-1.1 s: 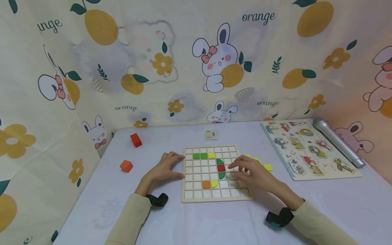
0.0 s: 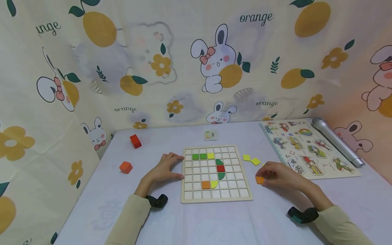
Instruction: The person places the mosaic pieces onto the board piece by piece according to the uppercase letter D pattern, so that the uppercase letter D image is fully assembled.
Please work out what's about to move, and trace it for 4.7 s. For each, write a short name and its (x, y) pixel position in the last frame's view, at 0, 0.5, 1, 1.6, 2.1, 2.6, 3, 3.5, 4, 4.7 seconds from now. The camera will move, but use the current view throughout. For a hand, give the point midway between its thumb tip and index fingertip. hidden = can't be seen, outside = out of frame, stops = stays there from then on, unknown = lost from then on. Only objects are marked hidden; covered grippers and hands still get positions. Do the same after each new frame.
orange square tile: (260, 180) (250, 174) (216, 174) (198, 185) stops
yellow square tile: (246, 157) (246, 157) (246, 157) (246, 157) (246, 157) (246, 157) (246, 157) (247, 157) (246, 158) (238, 156)
right hand: (263, 180) (253, 175) (220, 175) (201, 187) (200, 188) (204, 176) (229, 158) (247, 157) (248, 158) (241, 156)

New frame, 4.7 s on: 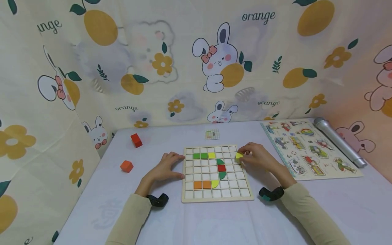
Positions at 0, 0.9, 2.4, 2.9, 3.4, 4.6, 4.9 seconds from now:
yellow square tile: (239, 156) (200, 174) (197, 177) stops
yellow square tile: (257, 161) (257, 161) (257, 161) hidden hidden (231, 162) (210, 163)
right hand: (242, 156) (203, 175) (202, 171) (229, 157) (254, 156) (233, 162) (214, 164)

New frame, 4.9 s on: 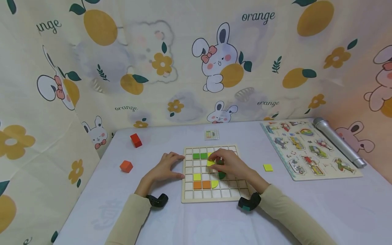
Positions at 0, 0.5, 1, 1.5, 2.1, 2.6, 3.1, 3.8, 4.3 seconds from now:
yellow square tile: (210, 163) (197, 169) stops
yellow square tile: (268, 167) (268, 167) (268, 167) (268, 167) (268, 167) (268, 167) (268, 167) (249, 158) (213, 157)
right hand: (213, 164) (201, 170) (201, 170) (202, 168) (234, 159) (261, 160) (270, 167) (250, 158) (216, 159)

